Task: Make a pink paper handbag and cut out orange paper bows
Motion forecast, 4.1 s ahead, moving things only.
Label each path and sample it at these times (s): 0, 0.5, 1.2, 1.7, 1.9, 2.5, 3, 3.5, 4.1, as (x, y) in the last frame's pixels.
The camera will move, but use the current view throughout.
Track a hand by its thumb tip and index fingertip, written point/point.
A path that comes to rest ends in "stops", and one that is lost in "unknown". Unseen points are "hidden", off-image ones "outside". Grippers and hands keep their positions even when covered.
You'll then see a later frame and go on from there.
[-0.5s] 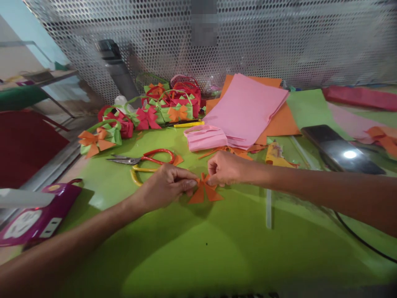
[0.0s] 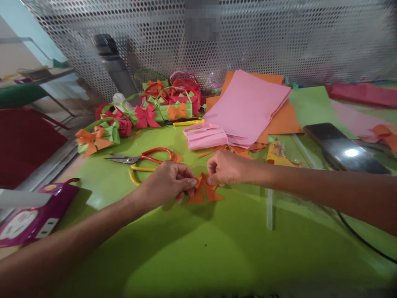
left hand: (199, 181)/(195, 186) (197, 184)/(195, 190) (199, 183)/(195, 191) (198, 183)/(195, 191) (197, 183)/(196, 190) (194, 185)/(195, 190) (193, 186)/(195, 190) (181, 163)/(184, 168) (186, 173)/(186, 176)
right hand: (212, 183)/(215, 181) (212, 184)/(215, 181) (210, 184)/(215, 182) (210, 183)/(215, 181) (211, 183)/(215, 181) (214, 181)/(210, 185) (215, 183)/(212, 190) (213, 182)/(204, 189) (215, 182)/(204, 189)

